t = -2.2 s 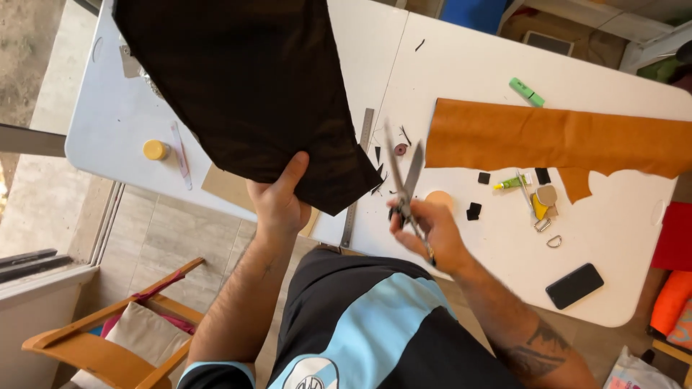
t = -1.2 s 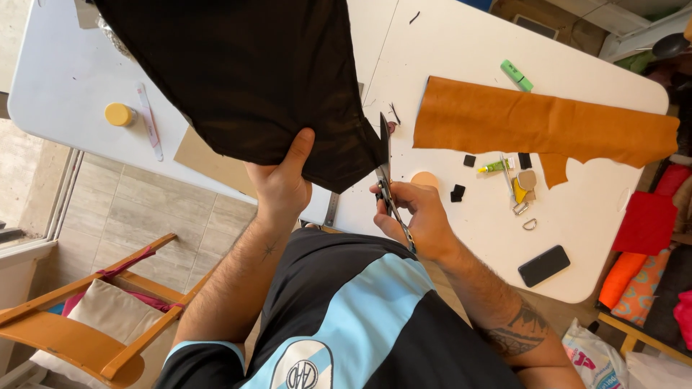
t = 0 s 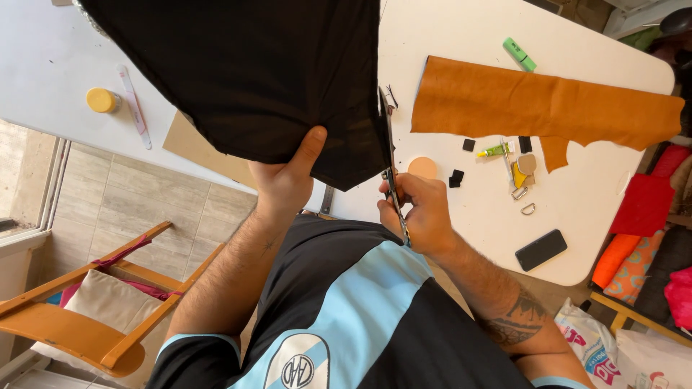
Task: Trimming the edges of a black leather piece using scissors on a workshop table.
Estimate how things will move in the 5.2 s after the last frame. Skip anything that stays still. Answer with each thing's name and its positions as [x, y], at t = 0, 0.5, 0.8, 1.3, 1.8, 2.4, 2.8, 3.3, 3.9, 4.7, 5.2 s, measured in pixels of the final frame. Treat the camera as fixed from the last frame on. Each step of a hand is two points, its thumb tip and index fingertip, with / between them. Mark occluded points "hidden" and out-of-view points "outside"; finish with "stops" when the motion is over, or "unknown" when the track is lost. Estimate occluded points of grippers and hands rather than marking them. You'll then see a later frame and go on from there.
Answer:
black leather pouch: [257, 59] [286, 65] [295, 59] [330, 80] [348, 89] [327, 77] [317, 68] [365, 168] [351, 192] [336, 200] [330, 208]
metal scissors: [391, 168] [401, 168] [400, 163] [406, 167] [411, 173] [459, 163] [455, 127] [414, 79] [432, 162] [429, 151] [424, 157]
left hand: [318, 126]/[312, 111] [332, 135]/[329, 121] [346, 138]/[341, 123] [355, 142]/[346, 123] [363, 149]/[351, 128] [358, 149]/[340, 123] [370, 159]/[368, 144] [394, 168]/[382, 122] [401, 119]/[387, 123] [382, 126]/[376, 128] [377, 136]/[372, 139]
right hand: [383, 202]/[382, 193] [389, 197]/[393, 194] [384, 192]/[394, 192] [389, 193]/[396, 188] [391, 194]/[399, 192] [425, 183]/[434, 159] [406, 161]/[420, 134] [406, 131]/[404, 105] [413, 202]/[413, 179] [401, 191]/[410, 167] [395, 184]/[410, 177]

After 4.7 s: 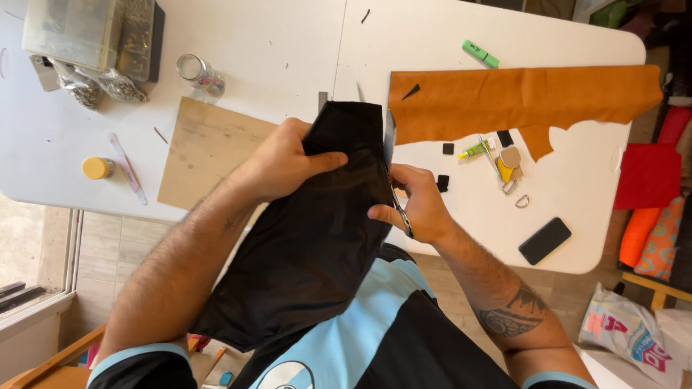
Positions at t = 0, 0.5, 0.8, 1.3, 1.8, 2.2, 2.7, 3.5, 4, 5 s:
black leather pouch: [308, 232] [304, 240] [306, 245] [308, 250] [316, 253] [317, 258] [312, 258] [310, 261] [310, 263] [277, 268]
metal scissors: [389, 171] [380, 181] [376, 190] [379, 194] [387, 196] [391, 191] [389, 202] [386, 196] [395, 195] [393, 190]
left hand: [339, 156]/[336, 158] [337, 166]/[335, 168] [333, 167]/[330, 170] [337, 174]/[332, 180] [345, 178]/[336, 188] [347, 180]/[336, 192] [344, 176]/[333, 188] [341, 180]/[332, 191] [352, 181]/[343, 192] [356, 203]/[346, 205]
right hand: [368, 213]/[377, 188] [361, 209]/[376, 198] [365, 215]/[382, 211] [372, 224]/[389, 221] [375, 223]/[396, 221] [380, 223]/[400, 221] [383, 230]/[393, 213] [380, 225]/[401, 226] [381, 223]/[402, 215] [394, 220]/[402, 200]

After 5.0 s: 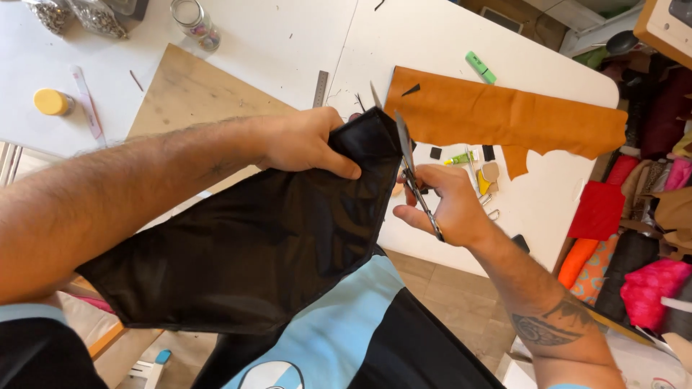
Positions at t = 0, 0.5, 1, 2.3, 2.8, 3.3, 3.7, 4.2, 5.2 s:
black leather pouch: [265, 238] [252, 257] [246, 261] [205, 242] [179, 187] [86, 188] [251, 93] [302, 134] [284, 157]
metal scissors: [409, 171] [391, 183] [389, 174] [410, 149] [338, 165] [291, 184] stops
left hand: [359, 182]/[347, 183] [347, 202]/[340, 204] [347, 201]/[340, 200] [269, 160]/[268, 145] outside/[98, 149] [75, 78]/[118, 80] [241, 147]/[228, 123] [281, 207]/[272, 198] [285, 141]/[276, 133]
right hand: [392, 207]/[400, 188] [391, 215]/[392, 205] [394, 208]/[399, 203] [394, 179]/[408, 160] [348, 190]/[352, 170] [222, 252]/[210, 162] [303, 132]/[315, 96] [349, 121]/[338, 97] [302, 165]/[303, 145]

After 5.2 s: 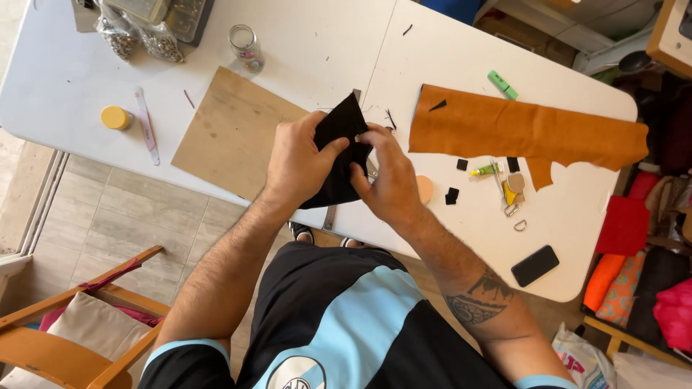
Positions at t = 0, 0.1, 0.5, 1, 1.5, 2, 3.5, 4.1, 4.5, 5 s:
black leather pouch: [341, 157] [337, 160] [331, 154] [334, 154] [343, 170] [345, 186] [335, 167] [313, 162] [324, 193] [325, 165]
left hand: [341, 143]/[334, 135] [341, 141]/[333, 134] [335, 137]/[325, 132] [336, 140]/[334, 127] [347, 152]/[343, 132] [346, 162]/[338, 143] [341, 153]/[342, 132] [329, 117]/[317, 90] [365, 143]/[340, 154] [346, 184]/[336, 139]
right hand: [355, 164]/[359, 145] [353, 156]/[357, 133] [349, 151]/[349, 126] [356, 153]/[353, 136] [362, 166]/[362, 154] [363, 177]/[361, 165] [350, 206]/[349, 186] [335, 185]/[338, 177] [367, 183]/[367, 182] [368, 181]/[357, 176]

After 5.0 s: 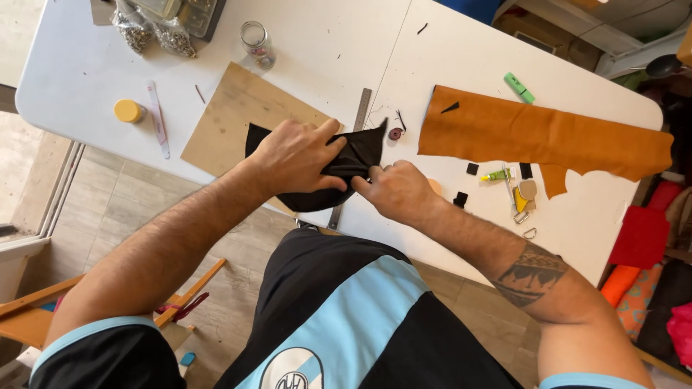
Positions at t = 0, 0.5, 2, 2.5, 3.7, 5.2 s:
black leather pouch: [330, 168] [353, 158] [357, 142] [364, 161] [364, 157] [369, 190]
left hand: [349, 188]/[342, 142] [332, 160]/[327, 162] [344, 135]/[337, 95] [361, 142]/[350, 111] [326, 154]/[329, 144] [310, 186]/[317, 114]
right hand: [373, 185]/[362, 179] [405, 173]/[400, 172] [370, 134]/[368, 125] [379, 133]/[379, 129] [408, 149]/[416, 148] [375, 141]/[366, 152]

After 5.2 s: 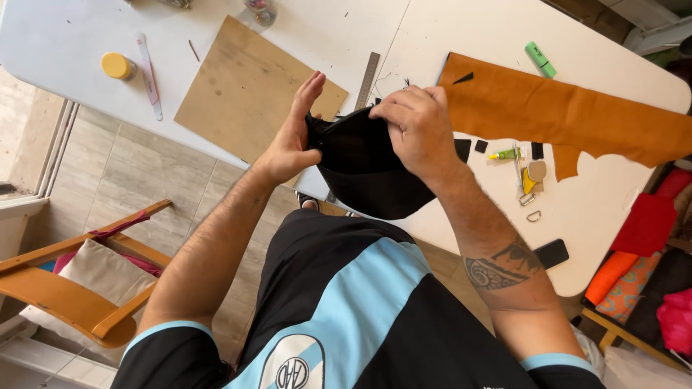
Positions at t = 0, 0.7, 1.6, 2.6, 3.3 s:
black leather pouch: [373, 162] [355, 151] [303, 112] [281, 133] [276, 126]
left hand: [310, 155]/[320, 74] [314, 142]/[324, 82] [262, 202]/[257, 213] [274, 133]/[274, 131] [289, 206]/[272, 220]
right hand: [382, 108]/[371, 120] [400, 126]/[395, 120] [360, 181]/[369, 186] [409, 224]/[408, 225] [434, 238]/[433, 246]

